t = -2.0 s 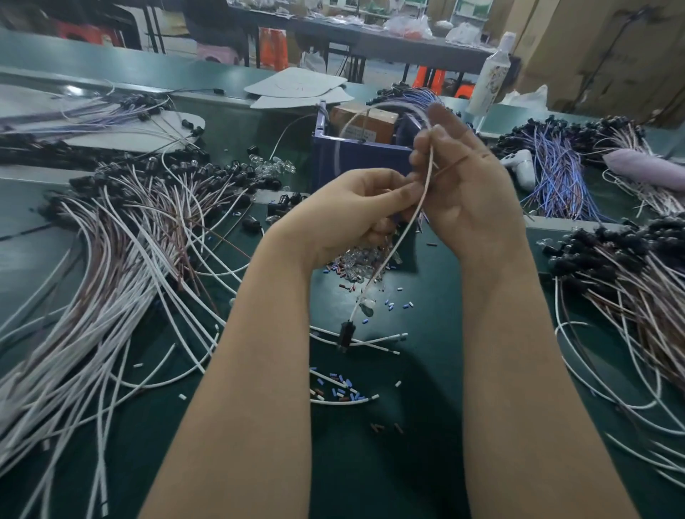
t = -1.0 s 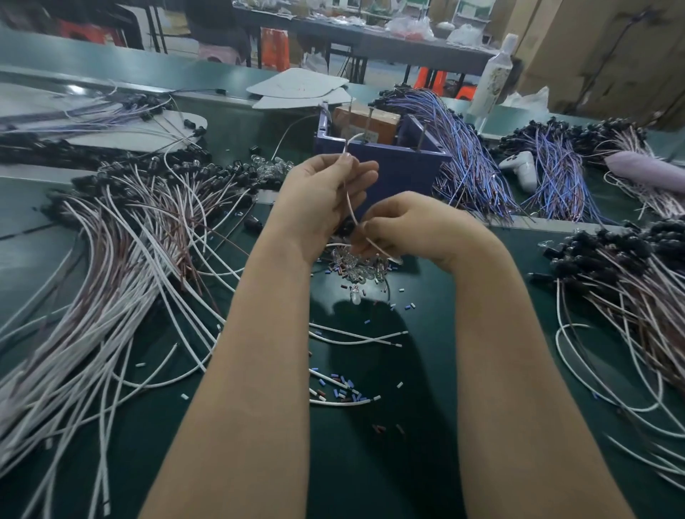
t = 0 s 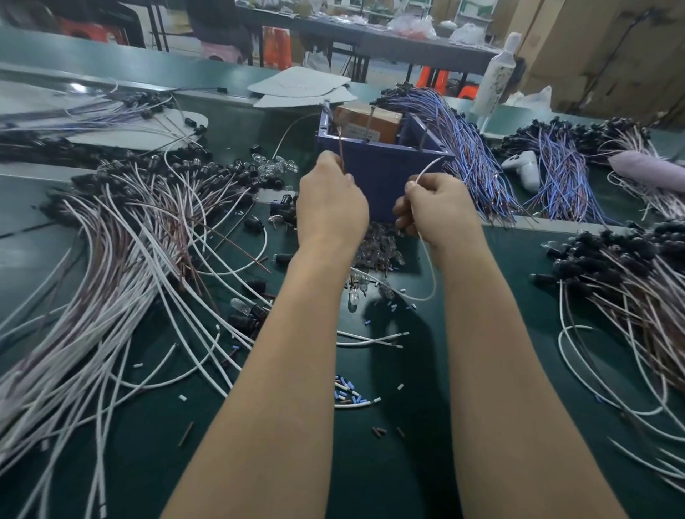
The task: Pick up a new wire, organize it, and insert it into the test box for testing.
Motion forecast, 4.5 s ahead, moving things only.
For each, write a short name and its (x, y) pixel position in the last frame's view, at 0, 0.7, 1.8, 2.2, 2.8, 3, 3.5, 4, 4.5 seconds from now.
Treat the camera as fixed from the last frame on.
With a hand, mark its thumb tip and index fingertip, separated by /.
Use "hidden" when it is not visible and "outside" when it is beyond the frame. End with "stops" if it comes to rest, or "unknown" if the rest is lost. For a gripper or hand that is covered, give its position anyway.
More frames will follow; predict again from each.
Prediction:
white and brown wire with black bulb socket: (391, 289) (387, 287) (390, 288) (391, 287) (389, 288) (389, 288) (388, 287) (388, 288) (377, 280)
left hand: (344, 170)/(342, 164) (366, 191)/(359, 171) (372, 199)/(380, 174) (374, 200)/(382, 176) (376, 199)/(382, 175) (375, 199)/(383, 177) (378, 201)/(385, 177) (378, 200)/(385, 176) (368, 204)/(387, 215)
right hand: (412, 188)/(403, 188) (423, 169)/(424, 165) (429, 180)/(424, 167) (425, 183)/(415, 167) (438, 185)/(431, 167) (443, 187)/(436, 170) (432, 182)/(424, 166) (428, 181)/(422, 163) (456, 138)/(457, 123)

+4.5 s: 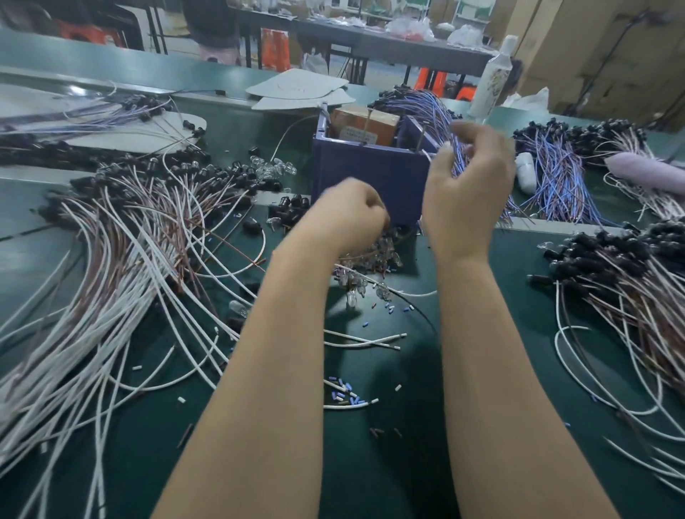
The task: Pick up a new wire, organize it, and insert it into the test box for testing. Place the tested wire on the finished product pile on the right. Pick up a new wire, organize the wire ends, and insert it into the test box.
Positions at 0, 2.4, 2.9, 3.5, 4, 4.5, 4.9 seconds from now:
white and brown wire with black bulb socket: hidden hidden (284, 190) (389, 255) (421, 189) (393, 183) (356, 264)

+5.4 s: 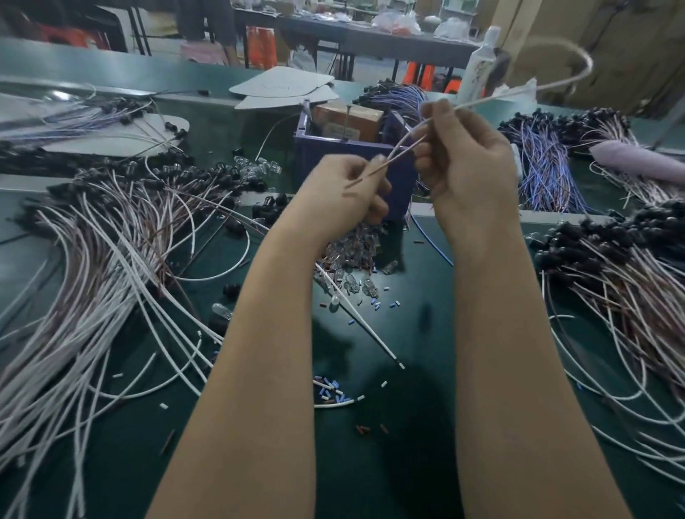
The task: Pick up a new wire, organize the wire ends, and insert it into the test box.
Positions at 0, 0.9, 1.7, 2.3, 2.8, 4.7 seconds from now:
white and brown wire with black bulb socket: (471, 104) (385, 177) (365, 179) (399, 153) (420, 109) (355, 156)
left hand: (382, 155)/(389, 188) (360, 168)/(367, 196) (345, 169)/(349, 199) (337, 194)/(336, 185) (415, 149)/(432, 141) (316, 167)/(326, 165)
right hand: (430, 108)/(417, 112) (437, 155)/(426, 177) (352, 182)/(348, 190) (402, 155)/(393, 162) (416, 82)/(406, 83) (499, 104)/(485, 71)

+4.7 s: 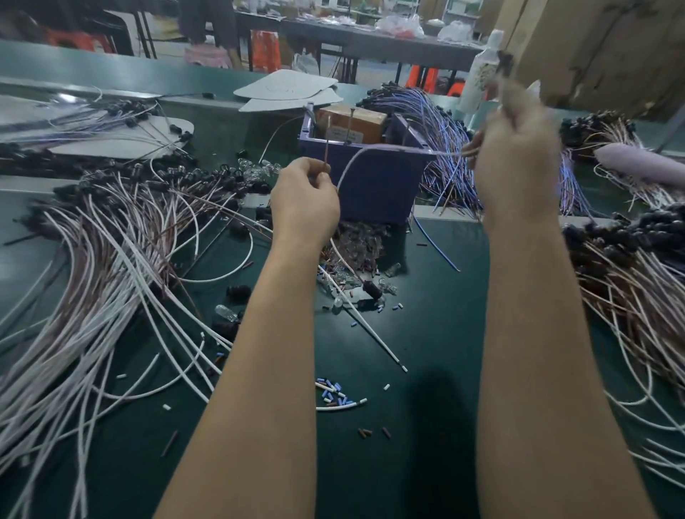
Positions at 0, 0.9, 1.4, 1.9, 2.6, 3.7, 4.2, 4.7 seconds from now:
white and brown wire with black bulb socket: (359, 158) (364, 195) (370, 280) (371, 277) (376, 275) (355, 277) stops
left hand: (320, 169)/(330, 167) (325, 184)/(326, 175) (330, 185)/(332, 173) (350, 188)/(345, 169) (369, 196)/(363, 199) (320, 202)/(331, 185) (338, 201)/(343, 185) (335, 190)/(342, 176)
right hand: (502, 107)/(488, 74) (499, 108)/(483, 101) (434, 178)/(435, 170) (415, 191)/(407, 163) (421, 193)/(411, 164) (415, 196)/(402, 169) stops

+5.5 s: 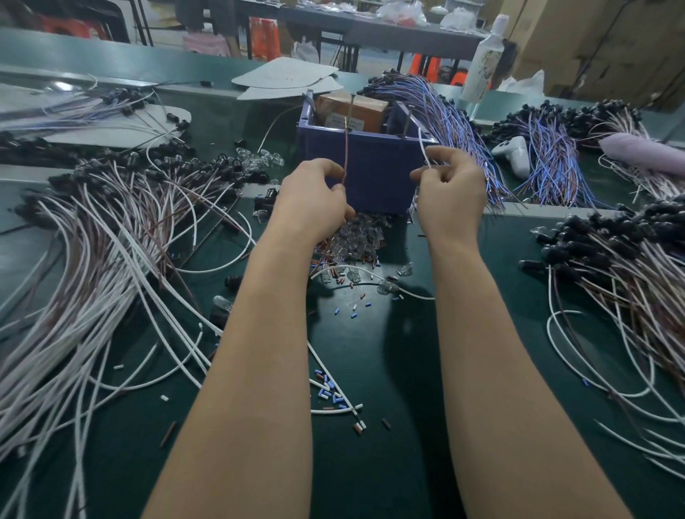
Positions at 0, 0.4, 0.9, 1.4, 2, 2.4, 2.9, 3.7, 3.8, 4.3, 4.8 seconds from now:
white and brown wire with black bulb socket: (351, 266) (350, 266) (349, 267) (337, 266) (355, 246) (323, 353) (313, 303) (302, 276) (303, 268) stops
small clear glass bulb: hidden hidden hidden hidden hidden (385, 317) (385, 317) (383, 330) (382, 333) (362, 155) (359, 231)
left hand: (338, 179)/(344, 166) (337, 180)/(345, 168) (337, 180)/(345, 168) (311, 192)/(323, 189) (303, 147)/(313, 149) (388, 154)/(388, 151) (373, 166)/(372, 181) (345, 175)/(351, 160) (344, 173)/(348, 157) (335, 175)/(348, 160) (348, 175)/(360, 165)
right hand: (432, 174)/(421, 152) (420, 177)/(405, 156) (420, 179)/(404, 156) (329, 224)/(318, 214) (299, 205)/(299, 208) (380, 131)/(388, 144) (367, 148)/(374, 165) (366, 328)/(390, 320) (363, 325)/(381, 319) (371, 158)/(363, 159) (365, 234)/(359, 229)

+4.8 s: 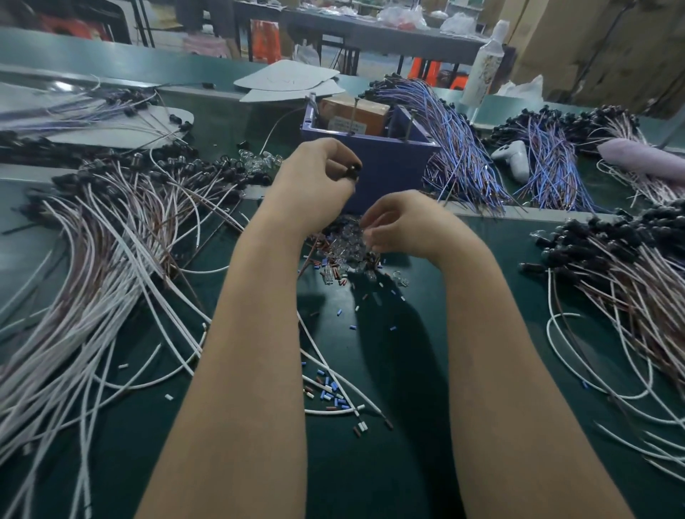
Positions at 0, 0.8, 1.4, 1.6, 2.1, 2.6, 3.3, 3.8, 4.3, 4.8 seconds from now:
white and brown wire with black bulb socket: (303, 268) (307, 263) (314, 266) (316, 263) (323, 270) (318, 279) (319, 284) (314, 278) (313, 278) (308, 279)
small clear glass bulb: (364, 233) (369, 165) (382, 157) (387, 154) (398, 147) (397, 147) (385, 144) (406, 137) (397, 139) (387, 141)
left hand: (352, 178)/(364, 168) (365, 175)/(359, 160) (378, 167)/(375, 181) (375, 167)/(373, 180) (370, 157)/(372, 151) (367, 163)/(372, 146) (373, 160)/(386, 143) (396, 150)/(392, 157) (392, 160)/(396, 153) (362, 160)/(368, 146)
right hand: (367, 236)/(362, 231) (368, 157)/(372, 166) (375, 149)/(382, 167) (380, 144)/(383, 164) (396, 142)/(387, 157) (398, 152)/(395, 139) (390, 144)/(379, 138) (403, 139)/(400, 134) (396, 139)/(392, 139) (391, 146)/(393, 133)

